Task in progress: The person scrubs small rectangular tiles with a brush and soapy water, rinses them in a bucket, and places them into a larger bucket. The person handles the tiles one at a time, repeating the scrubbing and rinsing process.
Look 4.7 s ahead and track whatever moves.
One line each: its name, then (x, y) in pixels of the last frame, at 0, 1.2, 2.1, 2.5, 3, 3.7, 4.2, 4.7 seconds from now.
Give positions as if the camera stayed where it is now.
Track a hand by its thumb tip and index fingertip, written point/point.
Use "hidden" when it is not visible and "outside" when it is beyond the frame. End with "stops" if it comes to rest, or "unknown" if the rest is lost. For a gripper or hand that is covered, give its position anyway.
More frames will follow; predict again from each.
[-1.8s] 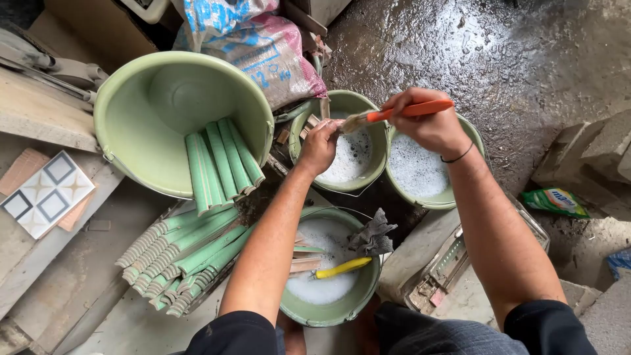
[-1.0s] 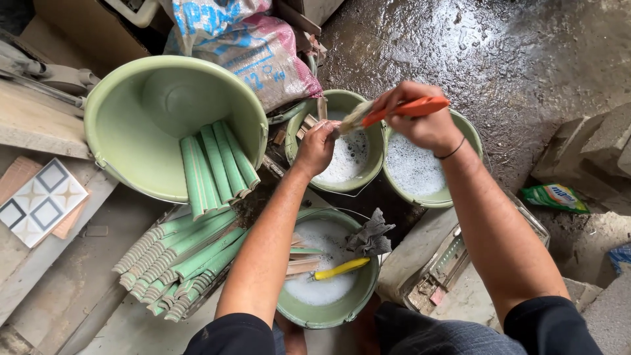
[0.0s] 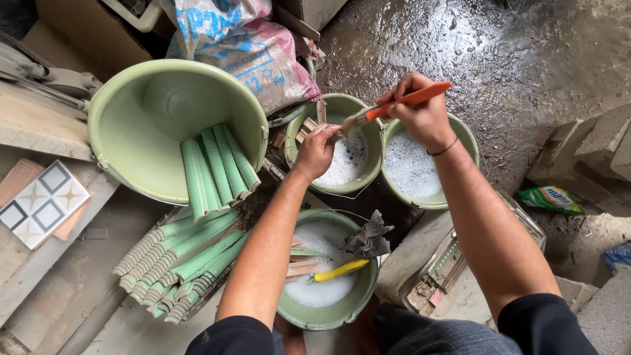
orange-handled paintbrush: (392, 106) (394, 119) (399, 133) (404, 139) (412, 135) (419, 130) (419, 129) (371, 151)
narrow pale tile strip: (331, 134) (328, 129) (329, 134) (321, 136) (318, 138) (323, 137) (329, 130) (308, 119)
left hand: (333, 137)/(343, 132) (326, 133)/(339, 126) (325, 128)/(318, 121) (318, 131)/(321, 128) (317, 131)/(320, 130) (321, 130)/(328, 127) (327, 124)/(326, 112) (302, 116)/(315, 111)
right hand: (390, 108)/(398, 101) (391, 116)/(401, 114) (392, 122)/(390, 123) (408, 122)/(403, 138) (421, 119)/(415, 134) (428, 113)/(422, 127) (429, 111)/(423, 126) (367, 142)/(367, 151)

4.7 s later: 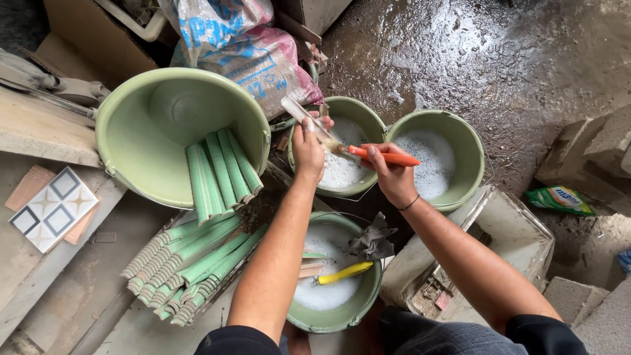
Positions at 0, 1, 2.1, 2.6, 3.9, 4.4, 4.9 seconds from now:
orange-handled paintbrush: (373, 155) (369, 166) (372, 163) (362, 165) (362, 152) (342, 165) (347, 163)
narrow pale tile strip: (311, 123) (327, 124) (301, 251) (315, 253) stops
left hand: (304, 120)/(317, 115) (325, 119)/(334, 114) (305, 252)/(311, 249) (316, 236)/(323, 236) (324, 136)/(323, 128) (298, 124)/(305, 119) (304, 123)/(313, 120)
right hand: (368, 146)/(368, 155) (360, 163)/(363, 163) (367, 154)/(371, 160) (352, 165)/(358, 161) (365, 158)/(369, 150) (346, 174)/(346, 172) (349, 170)/(350, 169)

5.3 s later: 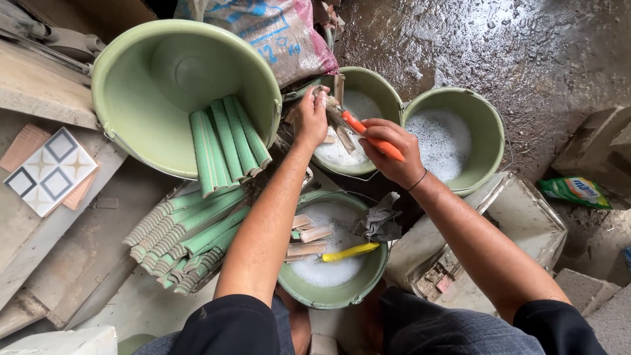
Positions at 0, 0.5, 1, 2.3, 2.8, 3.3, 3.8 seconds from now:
orange-handled paintbrush: (363, 132) (373, 127) (382, 134) (387, 134) (389, 133) (394, 128) (395, 119)
narrow pale tile strip: (337, 124) (340, 126) (343, 124) (345, 111) stops
left hand: (321, 95)/(328, 91) (336, 99)/(343, 89) (336, 99)/(343, 86) (335, 95)/(340, 80) (338, 95)/(344, 82) (335, 94)/(341, 79) (335, 97)/(340, 79)
right hand: (362, 139)/(362, 137) (374, 133)/(373, 129) (383, 137)/(382, 136) (387, 139)/(390, 138) (387, 138)/(392, 138) (391, 131)/(395, 132) (393, 126)/(397, 125)

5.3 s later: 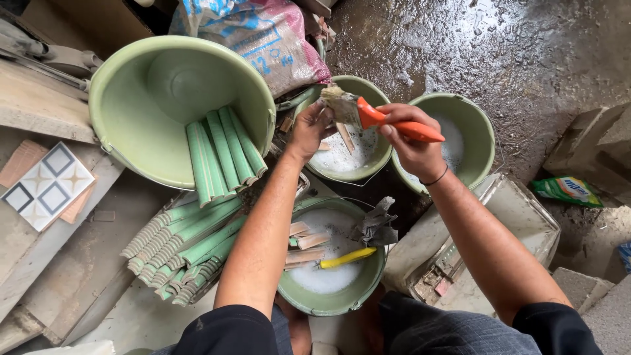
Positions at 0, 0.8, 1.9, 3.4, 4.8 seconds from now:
orange-handled paintbrush: (382, 118) (388, 146) (378, 151) (404, 113) (407, 110)
narrow pale tile strip: (340, 125) (333, 116) (321, 116) (338, 127) (342, 126)
left hand: (333, 109)/(333, 97) (320, 100)/(319, 84) (290, 96)/(288, 94) (358, 136)/(358, 128) (355, 130)/(358, 128)
right hand: (383, 123)/(385, 121) (385, 148)/(388, 147) (376, 155)/(375, 155) (400, 117)/(409, 108) (401, 105)/(416, 103)

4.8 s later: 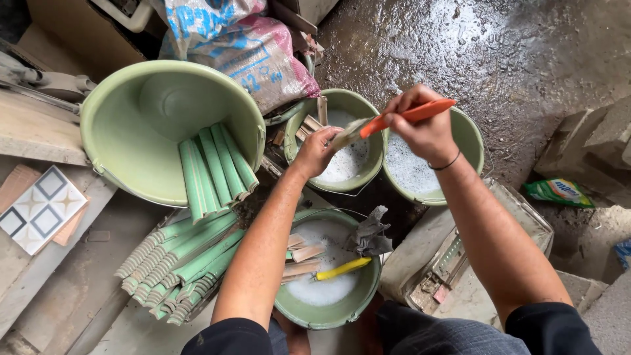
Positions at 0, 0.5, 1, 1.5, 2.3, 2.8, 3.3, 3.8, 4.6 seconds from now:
orange-handled paintbrush: (391, 121) (392, 120) (395, 115) (384, 115) (402, 116) (367, 146) (369, 140) (392, 112) (391, 107)
narrow pale tile strip: (331, 138) (332, 138) (331, 136) (332, 136) (329, 137) (321, 128) (346, 137) (332, 134) (332, 136)
left hand: (344, 142)/(347, 139) (341, 141)/(345, 135) (344, 143)/(347, 137) (346, 144)/(347, 137) (330, 130)/(336, 128) (275, 111)/(279, 106) (346, 141)/(352, 129) (342, 140)/(352, 132) (339, 141)/(347, 139)
right hand: (385, 117)/(399, 114) (391, 111)/(404, 111) (389, 107)/(403, 106) (384, 106)/(394, 106) (402, 106)/(409, 107) (359, 147)/(362, 135) (359, 144)/(361, 134) (382, 116)/(396, 107) (384, 101)/(396, 98)

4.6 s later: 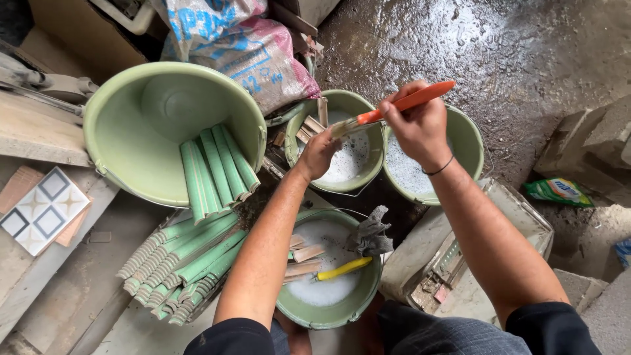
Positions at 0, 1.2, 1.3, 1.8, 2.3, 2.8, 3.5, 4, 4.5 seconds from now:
orange-handled paintbrush: (391, 108) (389, 106) (381, 112) (394, 106) (354, 136) (349, 145) (361, 151) (376, 144) (385, 140)
narrow pale tile strip: (333, 137) (335, 136) (332, 136) (333, 133) (328, 141) (319, 136) (308, 130) (326, 131) (316, 228)
left hand: (340, 142)/(348, 140) (337, 141)/(344, 142) (341, 138)/(347, 141) (331, 135)/(341, 131) (307, 130)/(309, 105) (295, 124)/(290, 103) (291, 122)/(288, 104) (312, 119)/(319, 101) (321, 222)/(336, 211)
right hand: (385, 103)/(396, 99) (385, 101)/(394, 98) (375, 105)/(385, 102) (395, 100)/(402, 99) (352, 138)/(350, 132) (352, 151)/(349, 144) (364, 155)/(361, 149) (379, 144)/(378, 141) (384, 136)/(386, 134)

